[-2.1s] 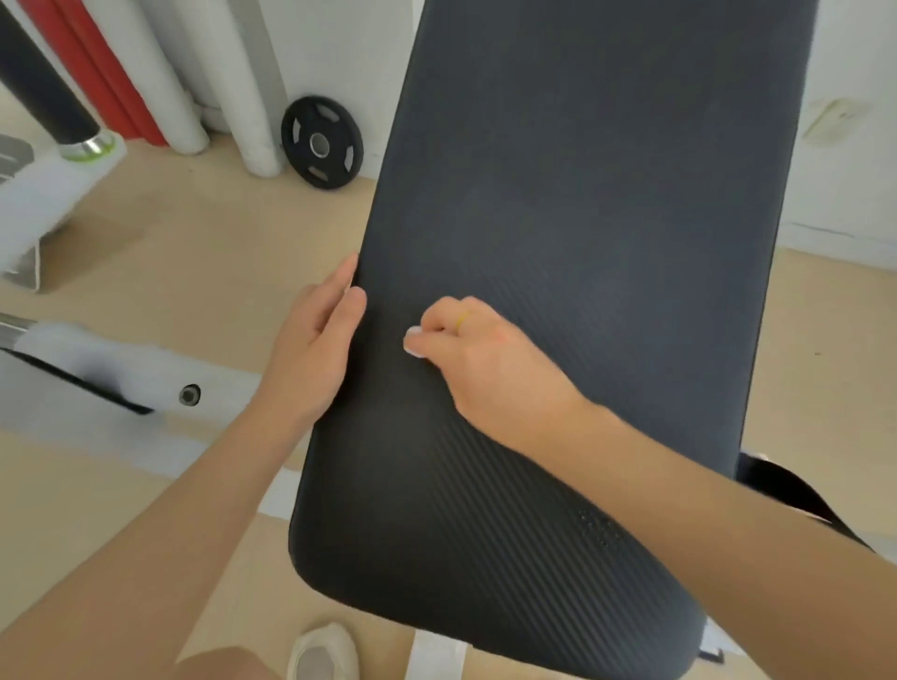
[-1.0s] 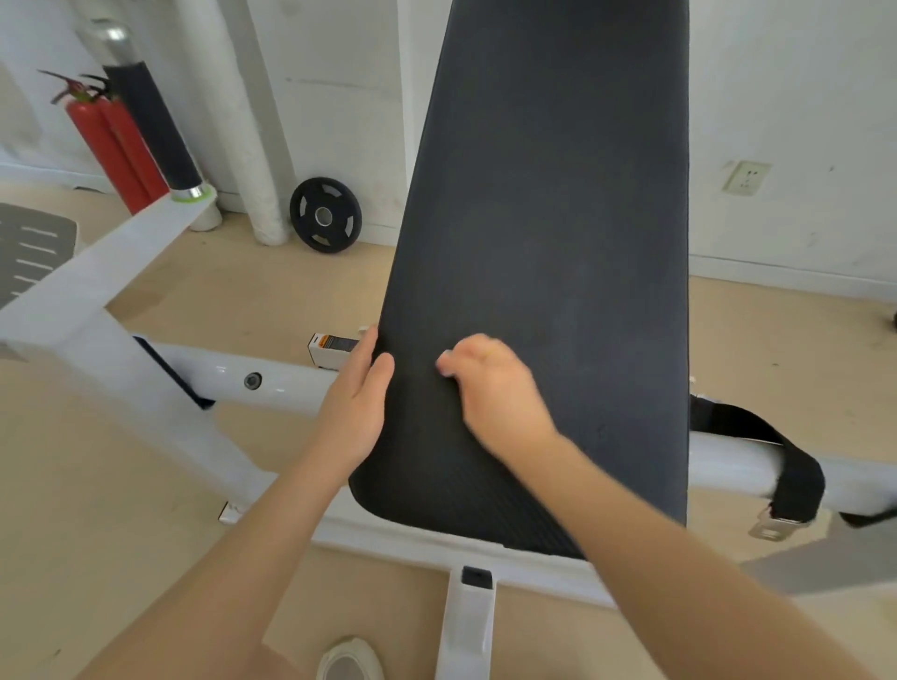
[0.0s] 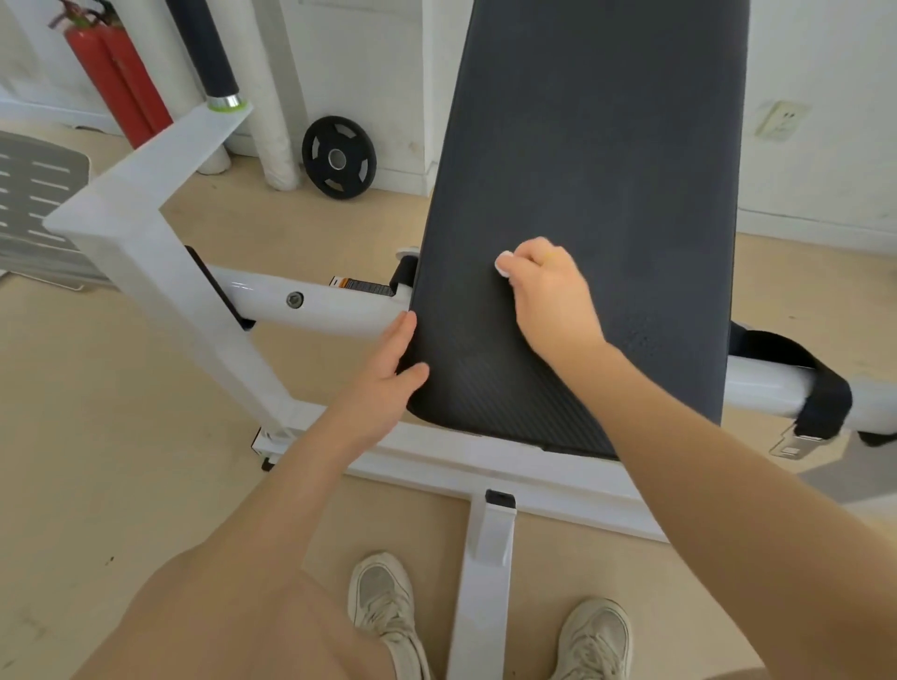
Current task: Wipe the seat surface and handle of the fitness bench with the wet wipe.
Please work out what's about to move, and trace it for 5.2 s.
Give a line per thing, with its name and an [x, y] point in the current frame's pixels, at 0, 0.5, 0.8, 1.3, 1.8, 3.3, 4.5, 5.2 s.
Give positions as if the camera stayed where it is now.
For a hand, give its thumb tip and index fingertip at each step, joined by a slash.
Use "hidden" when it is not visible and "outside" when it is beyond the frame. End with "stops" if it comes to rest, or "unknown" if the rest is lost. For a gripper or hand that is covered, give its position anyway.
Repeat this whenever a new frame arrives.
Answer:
white wet wipe: [503, 264] [555, 250] [503, 375] [546, 329] [620, 254] [557, 405] [665, 315] [676, 206]
left hand: [420, 359]/[414, 308] [449, 375]/[429, 297] [485, 433]/[466, 302] [484, 428]/[468, 301] [534, 426]/[527, 298] [538, 445]/[567, 318] [627, 401]/[611, 283] [630, 331]/[617, 204]
right hand: [517, 278]/[502, 273] [575, 259]/[556, 247] [528, 406]/[504, 389] [575, 338]/[550, 337] [642, 263]/[616, 255] [564, 428]/[560, 412] [675, 315]/[669, 326] [687, 216]/[676, 215]

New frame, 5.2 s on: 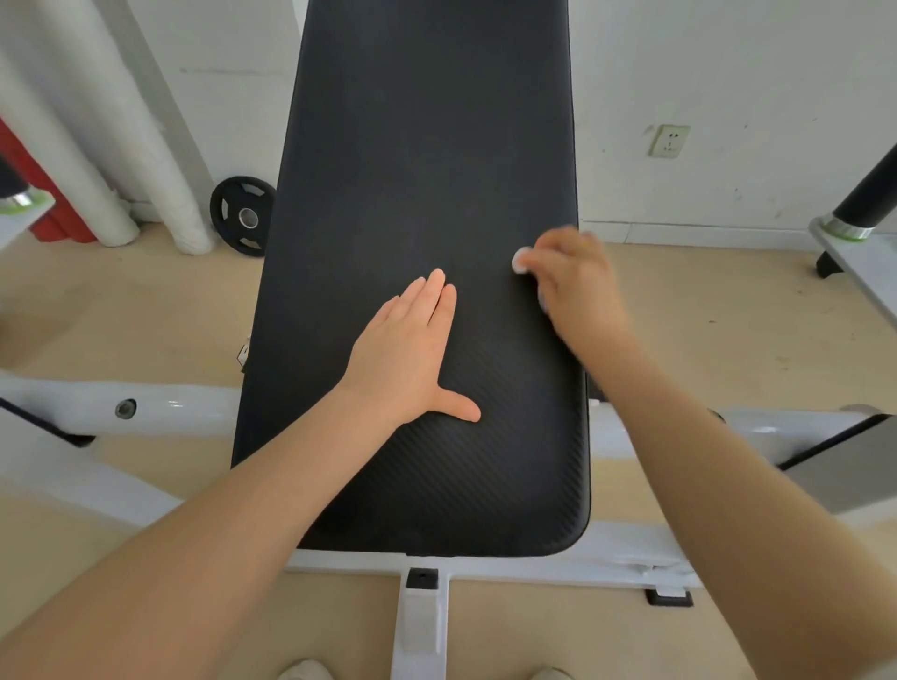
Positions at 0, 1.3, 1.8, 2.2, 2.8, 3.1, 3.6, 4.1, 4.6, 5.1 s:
white wet wipe: [521, 261] [484, 481] [499, 520] [503, 498] [399, 378] [359, 425] [281, 519] [303, 331] outside outside
left hand: [485, 404]/[454, 269] [474, 433]/[457, 335] [383, 592]/[379, 464] [406, 547]/[394, 434] [266, 449]/[249, 385] [214, 474]/[217, 404] [224, 488]/[233, 419] [236, 269]/[256, 257] outside outside
right hand: [533, 271]/[525, 270] [502, 505]/[481, 491] [509, 551]/[502, 519] [515, 524]/[495, 488] [405, 409]/[395, 377] [276, 566]/[257, 555] [274, 528]/[284, 531] [330, 345]/[309, 331] [299, 1]/outside outside

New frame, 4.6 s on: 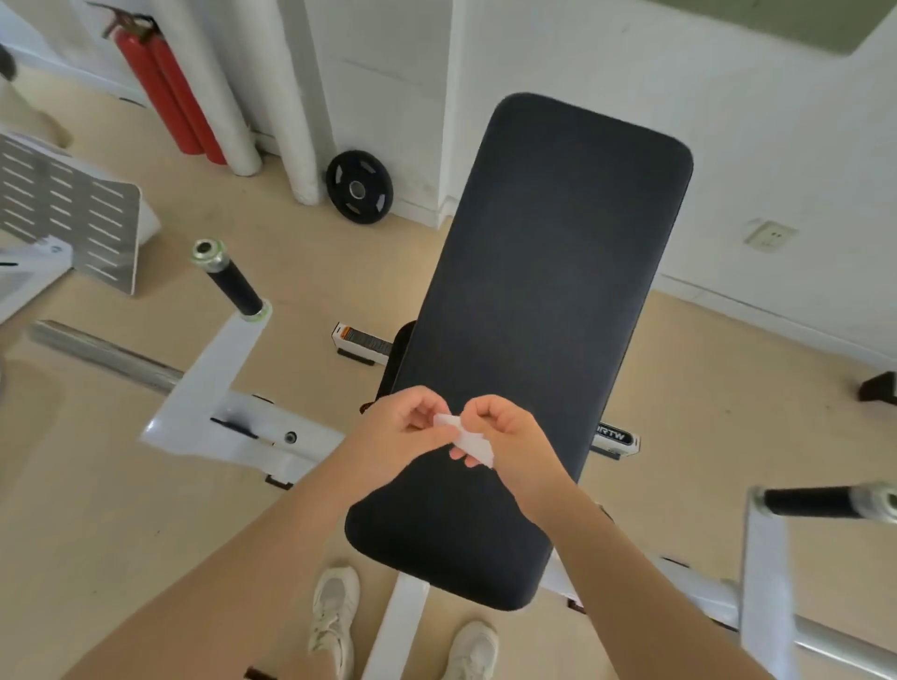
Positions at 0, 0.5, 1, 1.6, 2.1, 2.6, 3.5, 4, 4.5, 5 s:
white wet wipe: [468, 439] [449, 429] [358, 310] [403, 325] [430, 281] [476, 218] [558, 105] [579, 110] [601, 116] [623, 122]
left hand: [459, 425]/[455, 416] [431, 402]/[425, 406] [341, 307]/[342, 307] [389, 370]/[389, 356] [411, 350]/[405, 341] [414, 329]/[408, 332] [498, 148]/[488, 135] [502, 145]/[497, 101] [534, 158]/[529, 99] [533, 160]/[531, 95]
right hand: [460, 423]/[450, 420] [423, 408]/[413, 396] [368, 283]/[359, 275] [411, 334]/[397, 330] [439, 267]/[429, 278] [468, 194]/[460, 202] [571, 96]/[554, 104] [588, 110]/[595, 118] [618, 118]/[619, 129] [630, 118]/[627, 123]

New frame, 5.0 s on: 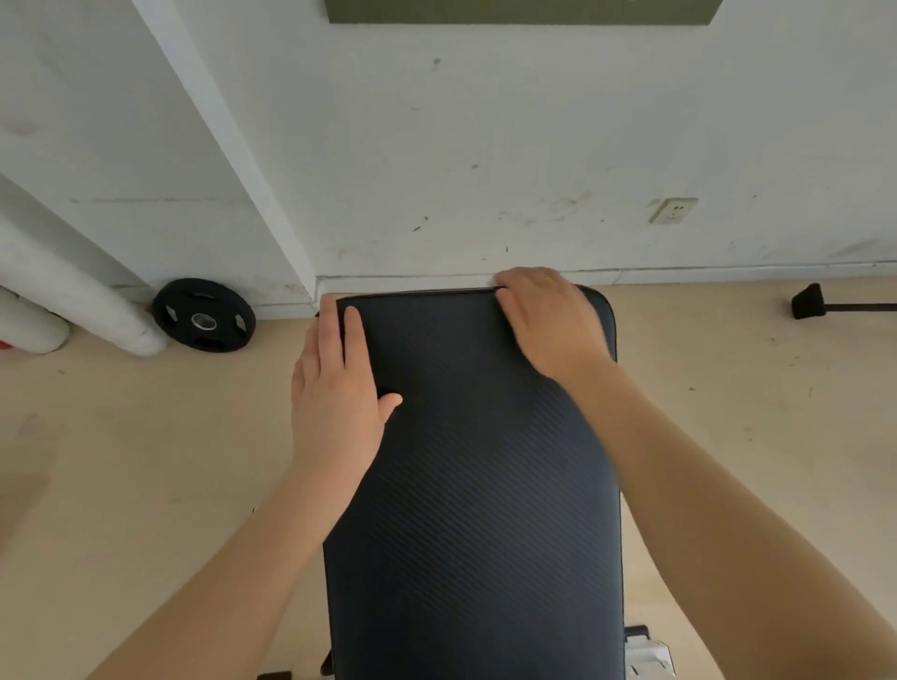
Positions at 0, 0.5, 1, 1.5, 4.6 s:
white wet wipe: [496, 282] [558, 340] [617, 396] [622, 510] outside
left hand: [395, 392]/[350, 305] [515, 479]/[511, 392] [593, 536]/[588, 417] [582, 521]/[590, 420] outside
right hand: [505, 284]/[501, 273] [625, 363]/[601, 354] [627, 401]/[613, 379] [636, 507]/[619, 482] outside

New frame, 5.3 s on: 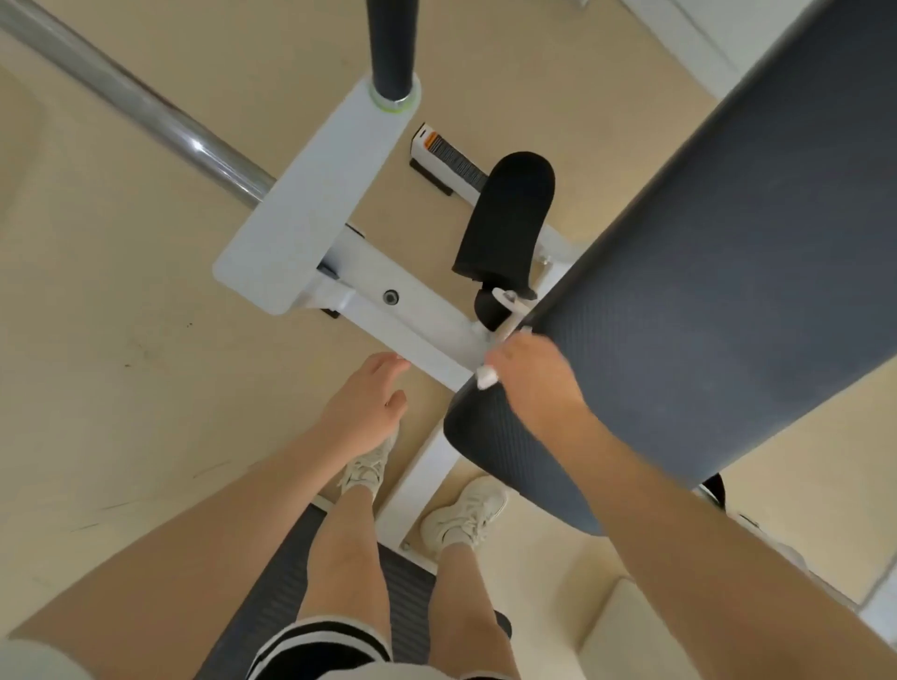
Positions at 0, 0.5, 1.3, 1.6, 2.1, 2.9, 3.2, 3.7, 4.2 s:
white wet wipe: [486, 376] [485, 434] [484, 277] [422, 86] [441, 56] outside outside [412, 104] [372, 63]
left hand: [400, 384]/[406, 350] [490, 414]/[484, 422] [452, 230]/[486, 241] [345, 7]/[404, 67] outside outside outside outside outside/[243, 32]
right hand: [511, 367]/[494, 349] [479, 408]/[473, 399] [479, 233]/[481, 241] [398, 50]/[392, 48] [416, 47]/[409, 32] outside outside [408, 91]/[410, 91] [354, 74]/[349, 53]

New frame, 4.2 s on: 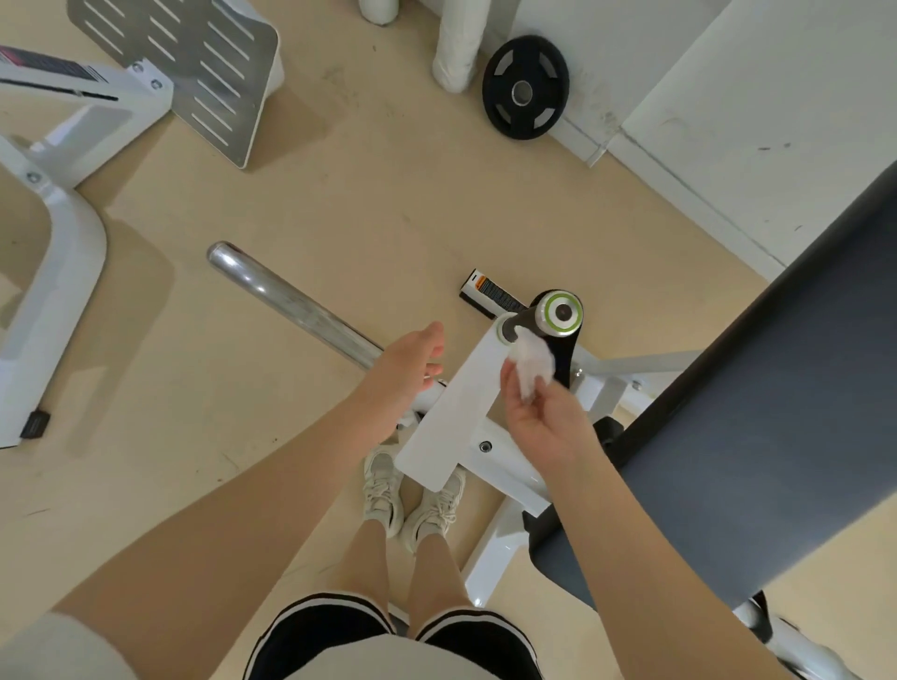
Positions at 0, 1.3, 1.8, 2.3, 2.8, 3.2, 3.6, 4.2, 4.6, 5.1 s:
white wet wipe: [530, 362] outside outside outside outside outside outside outside outside outside
left hand: [438, 326]/[451, 344] outside outside outside outside outside outside outside outside outside
right hand: [520, 370]/[513, 352] outside outside outside outside outside outside outside outside outside

